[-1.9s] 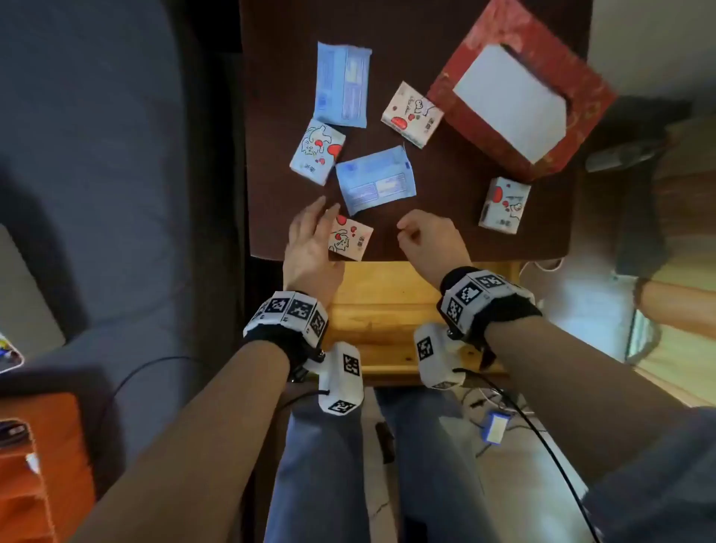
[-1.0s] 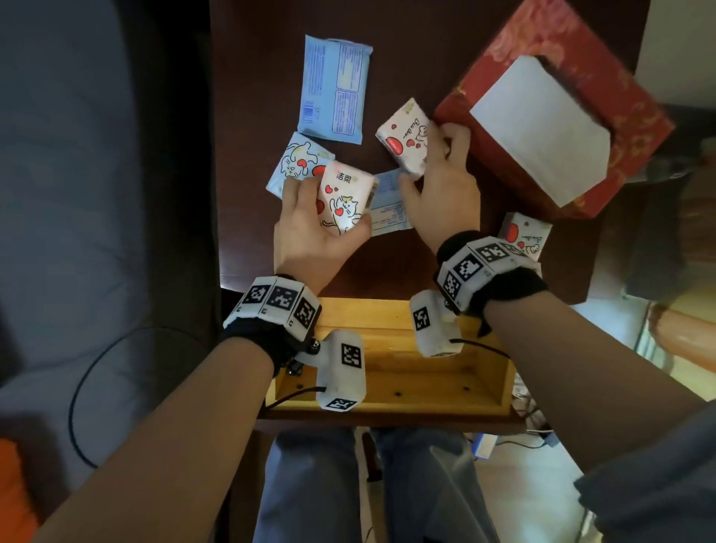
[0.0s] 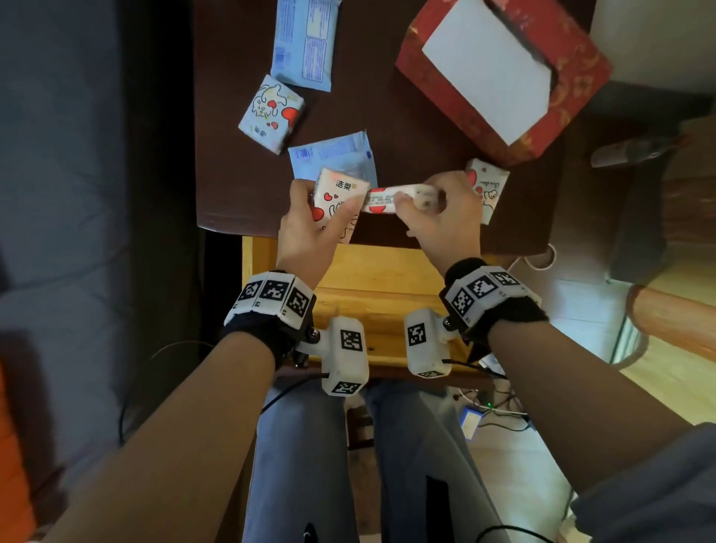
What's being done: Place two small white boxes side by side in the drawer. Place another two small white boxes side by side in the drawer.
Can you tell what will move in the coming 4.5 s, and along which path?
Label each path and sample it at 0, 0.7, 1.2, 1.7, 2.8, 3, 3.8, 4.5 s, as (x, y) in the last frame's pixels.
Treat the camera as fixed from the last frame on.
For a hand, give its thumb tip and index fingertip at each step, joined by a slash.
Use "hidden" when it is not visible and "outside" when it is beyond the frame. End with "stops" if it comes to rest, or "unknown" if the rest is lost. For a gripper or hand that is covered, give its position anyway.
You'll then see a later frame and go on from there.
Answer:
small pinkish-white tissue pack: (338, 204) (297, 324) (308, 309) (275, 316) stops
small pinkish-white tissue pack: (401, 199) (338, 321) (339, 314) (339, 312) (300, 321) (299, 323) hidden hidden
small bluish-white tissue pack: (488, 188) (488, 188) (488, 188) (488, 188) (488, 188) (488, 188) (488, 188) (418, 200)
left hand: (354, 197)/(327, 191) (296, 315)/(297, 312) (297, 308)/(291, 293) (282, 301)/(285, 289) (247, 305)/(243, 290) (248, 306)/(246, 292) (369, 236)/(377, 230) (403, 204)/(387, 184)
right hand: (395, 195)/(417, 195) (334, 318)/(351, 321) (339, 311)/(348, 303) (342, 311)/(344, 288) (308, 317)/(292, 293) (306, 317)/(296, 293) (457, 224)/(468, 228) (420, 217)/(433, 202)

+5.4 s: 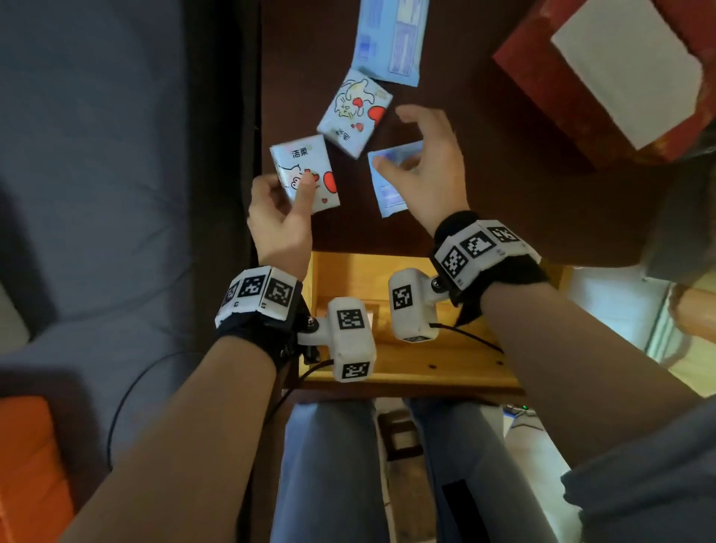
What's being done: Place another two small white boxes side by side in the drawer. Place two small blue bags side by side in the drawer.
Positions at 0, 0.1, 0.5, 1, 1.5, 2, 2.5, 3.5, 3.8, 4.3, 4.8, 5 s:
small bluish-white tissue pack: (304, 174) (300, 174) (297, 174) (317, 172) (377, 217) (411, 323) (395, 317) (384, 330) stops
small bluish-white tissue pack: (355, 112) (355, 112) (346, 123) (384, 144) (427, 217) (451, 318) (423, 317) (413, 333) stops
blue wet wipes bag: (394, 179) (394, 179) (394, 179) (394, 179) (394, 179) (394, 179) (394, 179) (394, 179) (394, 179) (394, 179) (394, 179) (418, 174)
left hand: (309, 172)/(295, 178) (304, 171)/(290, 177) (300, 172)/(288, 178) (316, 170)/(306, 175) (377, 210)/(373, 215) (417, 324)/(403, 315) (398, 323)/(384, 309) (377, 310)/(384, 304) (366, 317)/(378, 304) (389, 320)/(395, 309) (398, 231)/(395, 221) (408, 220)/(386, 174)
right hand: (378, 155)/(398, 114) (357, 153)/(386, 92) (343, 162)/(360, 105) (390, 138)/(389, 153) (438, 182)/(420, 215) (446, 308)/(447, 302) (426, 311)/(429, 296) (421, 316)/(420, 309) (419, 321)/(415, 308) (445, 309)/(439, 300) (469, 222)/(485, 191) (450, 207)/(475, 170)

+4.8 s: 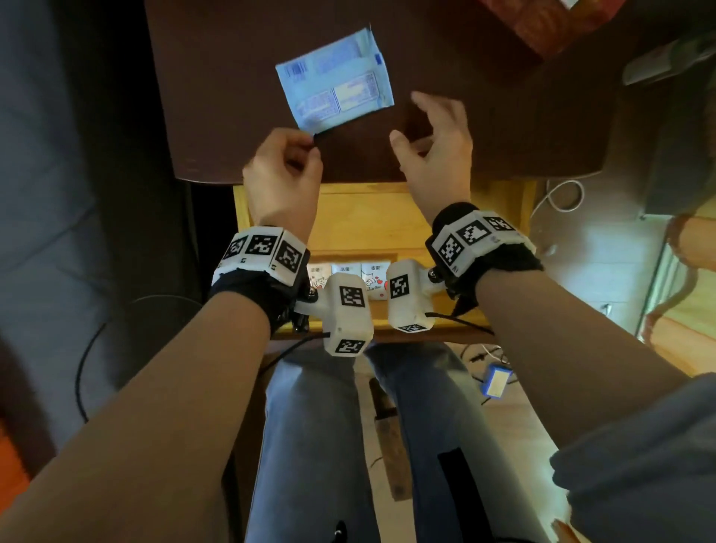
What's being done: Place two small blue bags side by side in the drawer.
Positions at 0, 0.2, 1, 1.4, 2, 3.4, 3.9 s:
blue wet wipes bag: (335, 82) (335, 84) (349, 96) (356, 92) (389, 19) (394, 74) (391, 108)
blue wet wipes bag: outside outside outside outside outside (324, 49) (327, 76)
left hand: (313, 147)/(311, 138) (324, 134)/(293, 82) (345, 108)/(337, 107) (364, 128)/(351, 105) outside (341, 105)/(301, 29) (338, 89)/(319, 51)
right hand: (395, 132)/(412, 95) (372, 117)/(399, 72) (397, 69)/(389, 73) (368, 85)/(385, 66) (398, 8)/(407, 3) (402, 72)/(411, 72) (402, 105)/(407, 110)

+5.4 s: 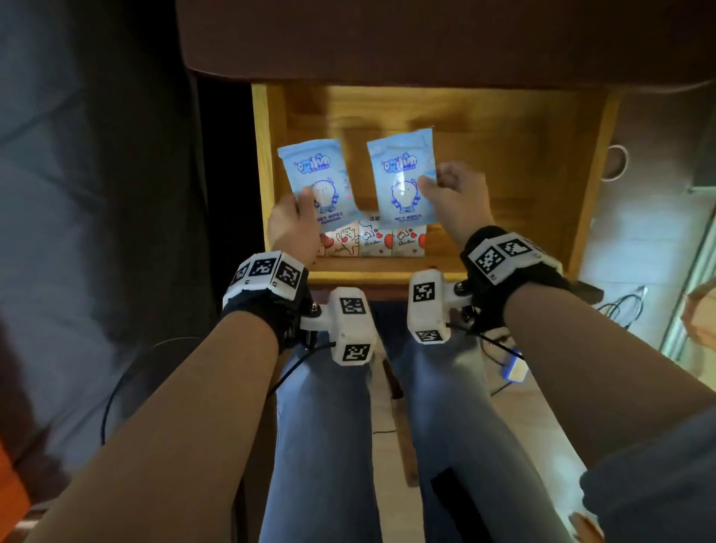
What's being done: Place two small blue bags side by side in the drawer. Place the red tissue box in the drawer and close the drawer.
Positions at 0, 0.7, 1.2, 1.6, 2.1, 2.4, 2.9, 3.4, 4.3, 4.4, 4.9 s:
blue wet wipes bag: (403, 178) (395, 167) (390, 151) (390, 151) (390, 151) (395, 167) (367, 172) (364, 171) hidden hidden hidden
blue wet wipes bag: (319, 184) (340, 167) (339, 166) (321, 172) (311, 166) stops
left hand: (306, 182)/(316, 204) (325, 182)/(316, 174) (265, 153)/(255, 147) (262, 160)/(259, 151) (262, 160)/(259, 151) (261, 161)/(259, 151) (260, 161)/(259, 151) (260, 159)/(259, 152) (511, 25)/(509, 34) outside outside
right hand: (417, 179)/(419, 179) (416, 173)/(420, 164) (357, 169)/(361, 170) (326, 178)/(339, 176) (355, 154)/(368, 158) (399, 174)/(433, 153) (369, 176)/(390, 171) (368, 178)/(385, 177) (622, 30)/(603, 48) outside outside

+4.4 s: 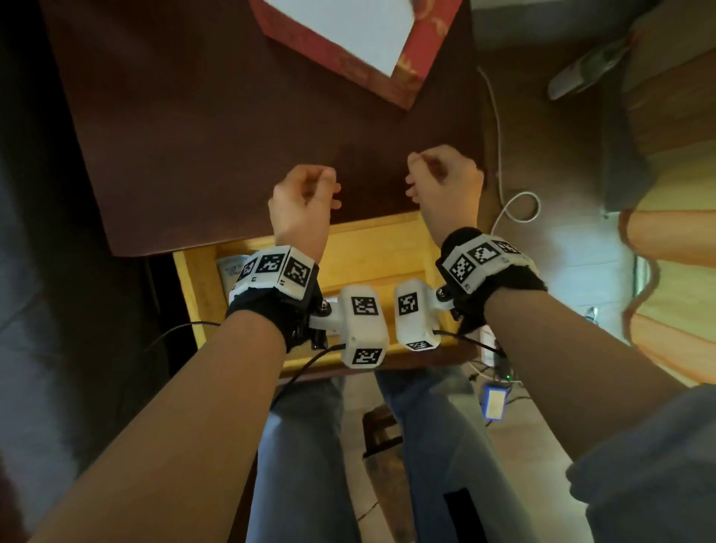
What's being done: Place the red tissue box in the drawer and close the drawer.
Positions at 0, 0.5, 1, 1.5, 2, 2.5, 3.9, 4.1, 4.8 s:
red tissue box: (358, 36) (358, 36) outside (335, 45) (355, 191) (388, 323) (398, 278) (403, 277) (384, 298)
left hand: (327, 168)/(333, 170) (371, 63)/(347, 70) (379, 66)/(361, 68) (327, 122)/(319, 128) (326, 256)/(324, 255) (377, 352)/(359, 329) (367, 301)/(360, 298) (366, 312)/(356, 291) (365, 330)/(353, 314)
right hand: (412, 154)/(408, 162) (454, 19)/outside (435, 22)/outside (394, 102)/(404, 98) (396, 238)/(409, 238) (444, 350)/(438, 341) (443, 287)/(450, 294) (444, 287)/(451, 293) (428, 307)/(446, 299)

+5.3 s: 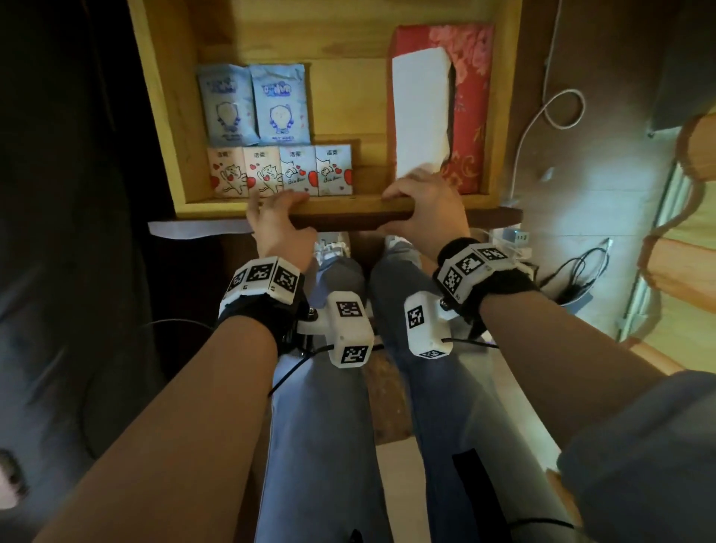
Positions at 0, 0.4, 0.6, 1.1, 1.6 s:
yellow wooden drawer: (336, 106) (325, 75) (326, 59) (324, 31) (346, 18)
left hand: (302, 226)/(302, 192) (301, 169)/(278, 133) (290, 163)/(253, 155) (289, 74)/(281, 88) (284, 30)/(278, 48)
right hand: (374, 228)/(381, 201) (377, 170)/(389, 151) (400, 150)/(414, 152) (436, 63)/(440, 72) (417, 37)/(423, 47)

